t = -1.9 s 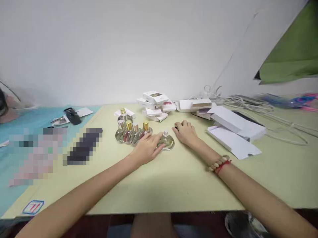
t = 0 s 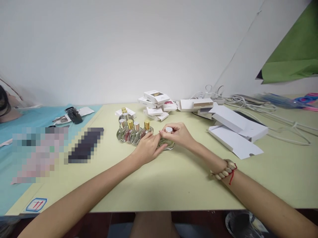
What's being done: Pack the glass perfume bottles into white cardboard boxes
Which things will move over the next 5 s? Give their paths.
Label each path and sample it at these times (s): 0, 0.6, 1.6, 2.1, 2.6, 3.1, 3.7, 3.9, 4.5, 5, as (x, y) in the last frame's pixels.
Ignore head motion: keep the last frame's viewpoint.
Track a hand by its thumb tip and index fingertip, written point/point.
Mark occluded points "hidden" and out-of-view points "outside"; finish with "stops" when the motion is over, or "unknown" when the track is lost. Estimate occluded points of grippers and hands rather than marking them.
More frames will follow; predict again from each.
round glass perfume bottle with silver top: (167, 142) (169, 141) (160, 140) (151, 137) (149, 138) (138, 130) (134, 127) stops
small silver bottle cap: (169, 130) (169, 128) (164, 128) (153, 127) (152, 128) (137, 121) (133, 118) stops
clear perfume bottle with silver cap: (121, 133) (121, 133) (123, 130) (123, 131) (122, 131) (114, 138) (109, 136) stops
pink perfume bottle with gold cap: (128, 134) (128, 134) (131, 132) (130, 134) (129, 132) (119, 136) (116, 135) stops
clear perfume bottle with silver cap: (135, 136) (135, 136) (138, 136) (136, 137) (135, 135) (126, 135) (123, 134) stops
glass perfume bottle with gold cap: (145, 133) (145, 133) (145, 133) (145, 134) (142, 134) (132, 129) (128, 123) stops
white folding cardboard insert: (229, 118) (229, 118) (229, 118) (229, 118) (229, 118) (229, 118) (229, 118) (229, 118) (190, 105) (158, 132)
left hand: (167, 146)/(163, 137) (167, 145)/(166, 136) (136, 135)/(116, 113) unknown
right hand: (162, 132)/(165, 137) (166, 124)/(161, 129) (162, 152)/(154, 119) (152, 153)/(146, 121) (148, 153)/(146, 124) (134, 143)/(138, 119) (148, 137)/(149, 115) (192, 112)/(195, 99) (196, 107)/(209, 92) (165, 127)/(169, 115)

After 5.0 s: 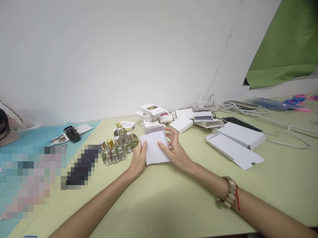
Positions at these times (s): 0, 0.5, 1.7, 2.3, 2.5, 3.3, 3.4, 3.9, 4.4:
white folding cardboard insert: (156, 147) (159, 150) (155, 157) (154, 155) (156, 159) (158, 165) stops
left hand: (148, 142)/(151, 140) (149, 144)/(154, 143) (146, 141)/(148, 137) (141, 138)/(147, 139) (144, 139)/(150, 143) (148, 142)/(155, 145) (147, 141)/(154, 144) (145, 140)/(153, 144) (144, 142)/(151, 145)
right hand: (161, 142)/(164, 129) (162, 139)/(164, 137) (157, 148)/(157, 138) (156, 150)/(154, 138) (157, 152)/(154, 141) (158, 148)/(157, 149) (159, 146)/(157, 147) (159, 144)/(156, 145) (160, 144)/(158, 142)

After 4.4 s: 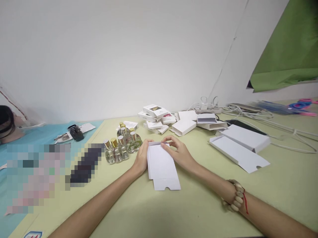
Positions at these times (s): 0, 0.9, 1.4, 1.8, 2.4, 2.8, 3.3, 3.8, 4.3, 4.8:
white folding cardboard insert: (162, 165) (169, 171) (168, 172) (167, 174) (166, 174) (164, 175) (162, 166) (163, 168) (165, 169) (158, 159)
left hand: (148, 142)/(155, 145) (154, 144)/(158, 150) (155, 145)/(161, 149) (158, 150)/(162, 149) (159, 149)/(159, 154) (153, 148)/(157, 148) (148, 144)/(152, 144) (152, 144)/(157, 144) (152, 144)/(156, 148) (149, 141)/(151, 140)
right hand: (164, 144)/(162, 143) (163, 147)/(165, 152) (164, 145)/(165, 152) (163, 145)/(164, 147) (160, 145)/(163, 154) (160, 145)/(160, 153) (162, 149)/(158, 147) (161, 148)/(159, 145) (161, 148)/(157, 146) (165, 150)/(162, 132)

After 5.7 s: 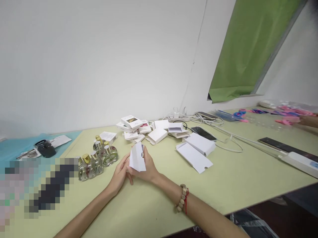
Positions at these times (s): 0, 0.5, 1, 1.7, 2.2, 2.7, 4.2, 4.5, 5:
white folding cardboard insert: (138, 157) (153, 146) (153, 144) (154, 141) (156, 141) (155, 141) (140, 145) (138, 146) (136, 150)
white printed perfume box: (108, 136) (108, 136) (109, 136) (109, 111) (120, 157) (133, 171) (130, 161) (131, 172) (126, 167)
left hand: (132, 161)/(133, 152) (129, 153)/(135, 152) (118, 134)/(110, 128) (119, 120)/(98, 103) (124, 174)/(123, 150) (133, 184)/(134, 170) (125, 165)/(129, 157) (127, 169)/(128, 162) (125, 168)/(117, 156)
right hand: (130, 168)/(135, 148) (142, 149)/(149, 141) (143, 147)/(149, 138) (147, 145)/(152, 139) (148, 143)/(152, 141) (147, 143)/(152, 138) (139, 151)/(144, 143) (139, 153)/(143, 143) (138, 154)/(137, 147)

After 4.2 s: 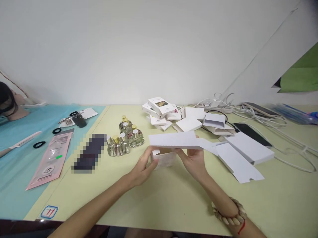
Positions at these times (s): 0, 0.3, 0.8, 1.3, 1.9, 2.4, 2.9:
white folding cardboard insert: (176, 140) (172, 140) (173, 146) (169, 150) (169, 153) (168, 157) (159, 156)
white printed perfume box: (164, 157) (164, 168) (160, 163) (161, 163) (164, 163) (162, 163) (159, 161)
left hand: (158, 160)/(161, 150) (159, 163)/(159, 154) (157, 162)/(149, 147) (155, 161)/(154, 146) (154, 161)/(161, 152) (160, 167)/(158, 153) (157, 164)/(151, 154)
right hand: (175, 148)/(181, 139) (174, 149)/(178, 137) (176, 152)/(173, 143) (171, 156)/(176, 143) (176, 157)/(183, 152) (171, 161)/(179, 155) (171, 158)/(168, 157)

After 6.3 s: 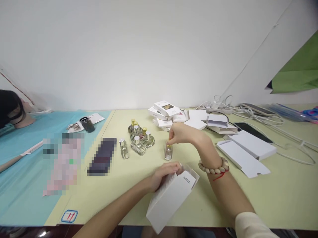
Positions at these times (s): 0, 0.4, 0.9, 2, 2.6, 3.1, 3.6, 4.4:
pink perfume bottle with gold cap: (168, 151) (171, 140) (170, 133) (169, 140) (166, 143) (166, 145) (167, 147) (167, 151)
white folding cardboard insert: hidden (171, 155) (169, 145) hidden hidden hidden hidden hidden
white printed perfume box: hidden (171, 161) (169, 155) (166, 153) (167, 155) stops
right hand: (169, 144)/(173, 144) (165, 135)/(170, 132) (173, 144)/(168, 140) (176, 140)/(165, 136) (171, 148)/(166, 142) (169, 151)/(169, 148) (173, 149)/(179, 151) (177, 157)/(177, 158)

